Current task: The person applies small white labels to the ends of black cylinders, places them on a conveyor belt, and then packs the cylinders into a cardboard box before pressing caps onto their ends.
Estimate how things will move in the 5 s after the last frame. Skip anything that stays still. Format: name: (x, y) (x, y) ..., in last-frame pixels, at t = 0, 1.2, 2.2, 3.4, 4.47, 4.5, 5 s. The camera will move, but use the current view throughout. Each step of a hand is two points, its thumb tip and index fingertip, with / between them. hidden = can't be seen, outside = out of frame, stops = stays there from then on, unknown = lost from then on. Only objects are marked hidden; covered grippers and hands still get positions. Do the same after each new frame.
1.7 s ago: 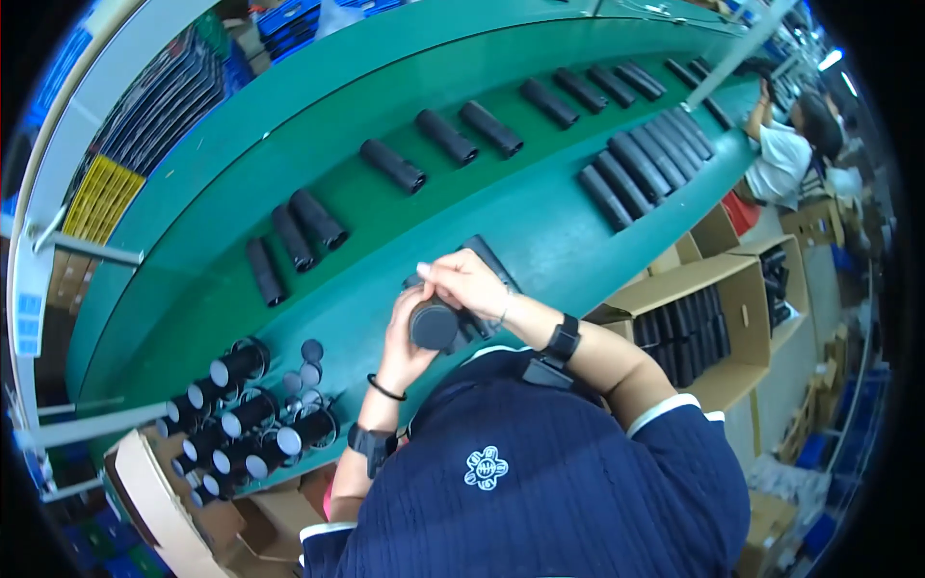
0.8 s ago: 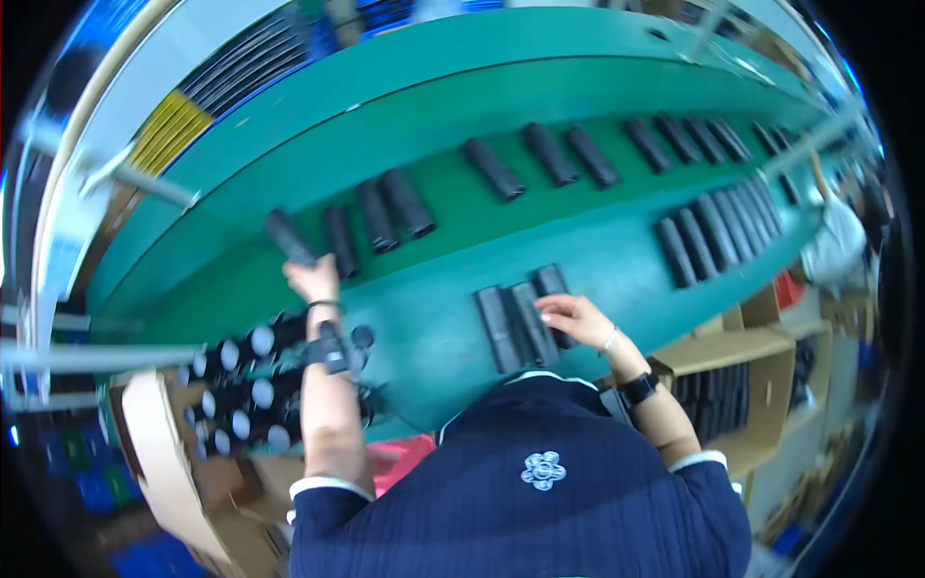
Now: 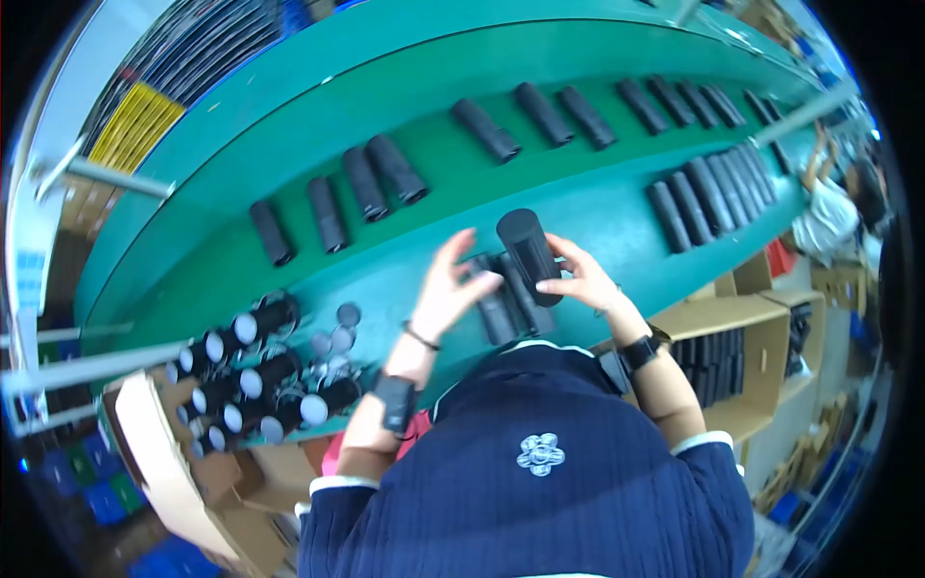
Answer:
black cylinder: (529, 256) (463, 254) (296, 215) stops
black cylinder: (525, 299) (525, 299) (524, 283) (455, 254) (259, 246) stops
black cylinder: (493, 308) (493, 308) (493, 308) (493, 308) (470, 276) (474, 282) (512, 289)
left hand: (483, 275)/(466, 236) (440, 273)/(445, 250) (428, 244)/(418, 229) (462, 262)/(461, 247) (488, 299)/(471, 261) (492, 303)/(473, 263) (521, 297)/(513, 273)
right hand: (540, 289)/(539, 237) (475, 324)/(469, 241) (527, 295)/(531, 255) (489, 315)/(479, 241) (482, 298)/(463, 247) (488, 302)/(464, 251) (553, 248)/(532, 249)

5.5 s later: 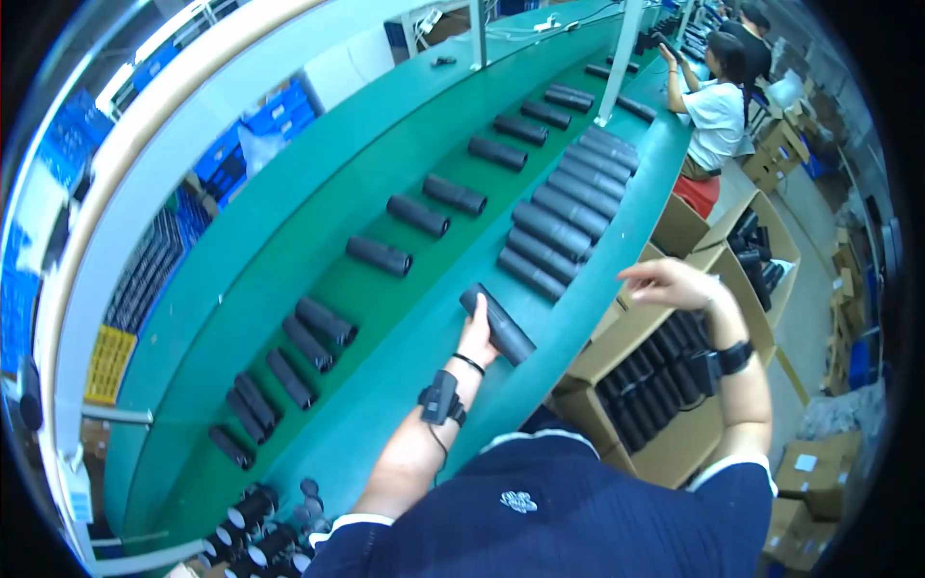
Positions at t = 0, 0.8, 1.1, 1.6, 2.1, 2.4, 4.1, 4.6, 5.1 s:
black cylinder: (497, 324) (516, 296) (517, 288) (511, 288) (512, 269) (513, 263) (516, 262) (507, 268) (512, 270)
stacked row of black cylinders: (569, 212) (569, 212) (571, 208) (571, 208) (576, 200) (574, 196) (586, 184) (571, 191) (570, 206)
black cylinder: hidden (645, 95) (645, 95) (645, 95) (645, 95) (645, 95) (645, 95) (645, 95) (640, 128)
left hand: (476, 293)/(494, 304) (527, 257)/(497, 277) (528, 243)/(497, 272) (532, 246)/(488, 272) (534, 231)/(492, 253) (534, 227)/(502, 248) (549, 219)/(507, 252) (537, 227)/(497, 253) (535, 234)/(491, 257)
right hand: (638, 297)/(622, 279) (629, 142)/(637, 136) (623, 150)/(626, 142) (629, 154)/(630, 147) (635, 154)/(640, 148) (643, 151)/(650, 143) (825, 103)/(819, 84) (676, 174)/(672, 163) (654, 150)/(664, 136)

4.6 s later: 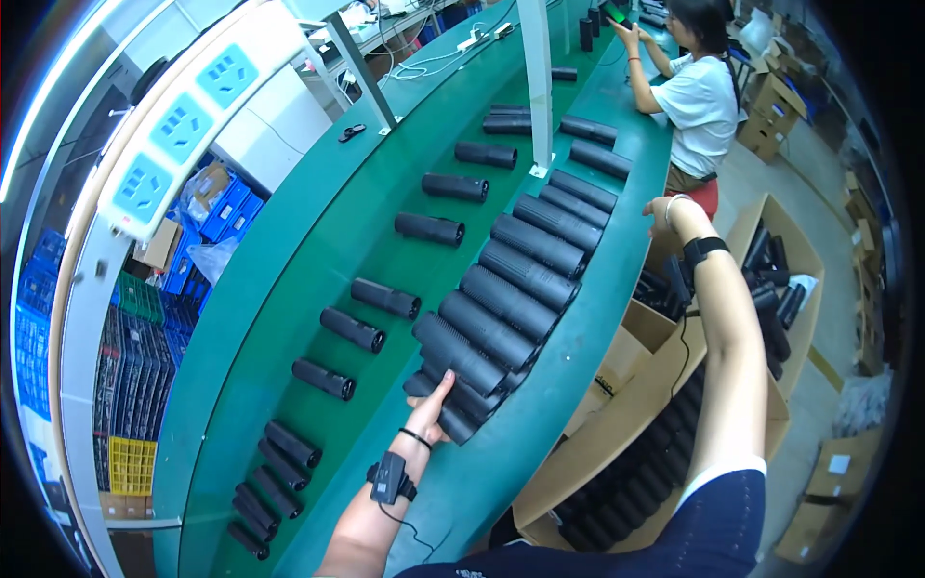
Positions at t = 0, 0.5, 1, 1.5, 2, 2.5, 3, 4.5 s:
black cylinder: (439, 407) (444, 406) (447, 397) (443, 402) (458, 394) (464, 391) (469, 386) (504, 350)
stacked row of black cylinders: (517, 285) (525, 288) (534, 287) (532, 286) (539, 278) (544, 271) (542, 261) (565, 240)
black cylinder: (600, 159) (601, 170) (605, 156) (593, 168) stops
left hand: (454, 375)/(428, 390) (452, 385)/(418, 400) (450, 381)/(425, 387) (447, 387)/(419, 390) (462, 377)/(436, 386) (469, 370)/(449, 384) (480, 361)/(460, 376) (524, 323)/(484, 343)
right hand: (656, 237)/(651, 215) (629, 188)/(641, 163) (624, 175)/(639, 164) (621, 193)/(628, 180) (620, 178)/(627, 168) (626, 182)/(639, 177) (637, 188)/(635, 179) (608, 202)/(610, 183)

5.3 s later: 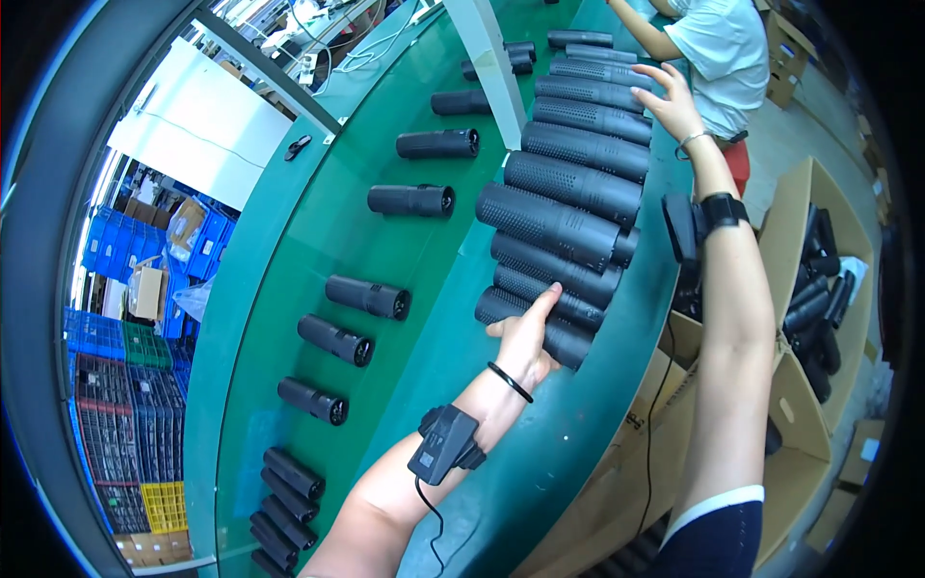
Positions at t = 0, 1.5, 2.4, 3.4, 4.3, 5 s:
black cylinder: (270, 564) (270, 564) (270, 564) (270, 564) (294, 543) (294, 543)
black cylinder: (533, 328) (537, 299) (518, 346) (518, 346) (517, 318) (543, 258)
stacked row of black cylinders: (582, 156) (582, 151) (580, 121) stops
left hand: (556, 285)/(504, 319) (558, 285)/(495, 291) (543, 367)/(521, 328) (324, 558)/(325, 554) (296, 533)/(299, 537) (301, 529)/(304, 537)
right hand: (632, 89)/(632, 64) (574, 436)/(564, 423) outside outside (559, 350)/(533, 309) (323, 515)/(305, 491)

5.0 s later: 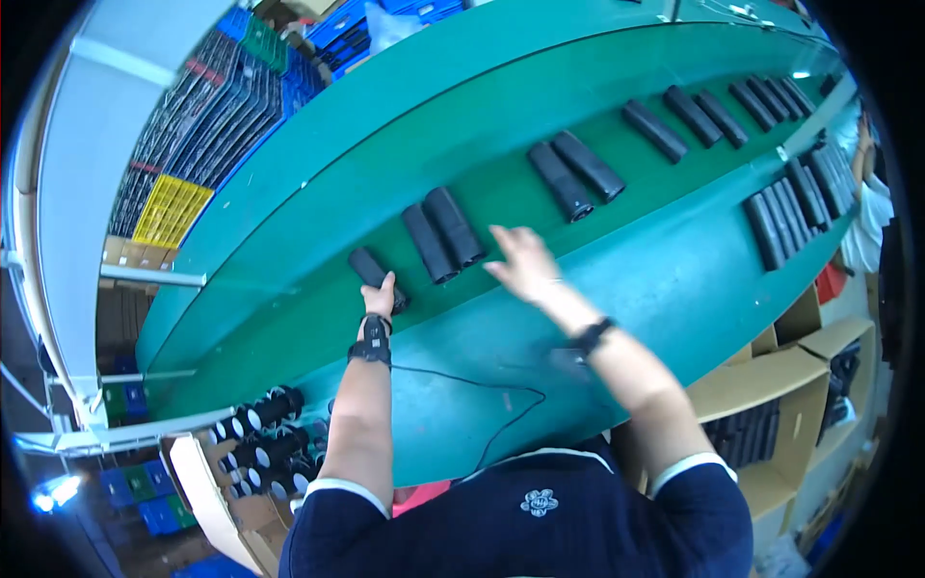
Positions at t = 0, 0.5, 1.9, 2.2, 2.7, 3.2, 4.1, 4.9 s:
black cylinder: (454, 227) (706, 208) (776, 232) stops
black cylinder: (377, 280) (386, 277) (396, 269) (396, 269) (415, 253) (381, 254) stops
black cylinder: (588, 166) (588, 166) (735, 234) (751, 229) (764, 240) stops
left hand: (398, 271)/(382, 282) (398, 271)/(389, 278) (400, 295)/(372, 300) (414, 300)/(386, 299) (436, 254)/(395, 253) (441, 258)/(411, 237) (725, 435)/(724, 431) (731, 405)/(710, 402)
right hand: (508, 261)/(513, 228) (702, 260)/(713, 225) (747, 262)/(750, 225) (753, 270)/(763, 233) (760, 540)/(778, 513) outside outside/(759, 573) (770, 409)/(779, 402)

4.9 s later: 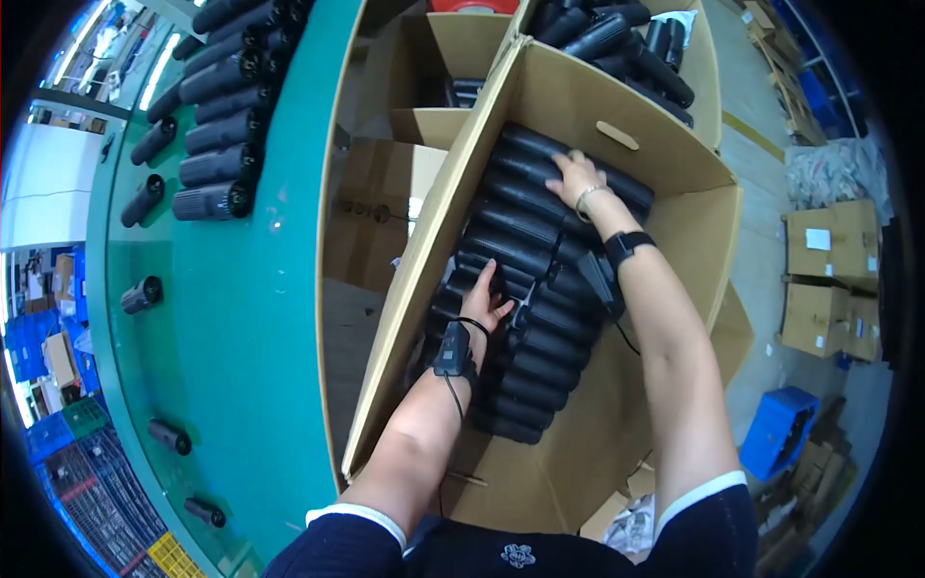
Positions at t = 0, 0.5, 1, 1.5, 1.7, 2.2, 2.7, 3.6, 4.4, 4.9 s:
bunch of black cylinders: (517, 214) (514, 236) (520, 248) (519, 272) (511, 281) (514, 291) (527, 285) (533, 278) (505, 449) (304, 526)
left hand: (494, 263)/(488, 277) (491, 262)/(481, 261) (475, 288)/(494, 280) (466, 311)/(487, 292) (462, 310)/(480, 295) (451, 323)/(475, 311) (473, 310)/(475, 292) (488, 303)/(504, 280) (427, 524)/(453, 479) (283, 569)/(288, 544)
right hand: (551, 188)/(557, 163) (519, 189)/(541, 153) (532, 187)/(548, 162) (530, 208)/(530, 189) (523, 219)/(509, 200) (527, 234)/(512, 216) (542, 232)/(519, 213) (574, 232)/(535, 204) (560, 477)/(522, 371) (281, 534)/(264, 485)

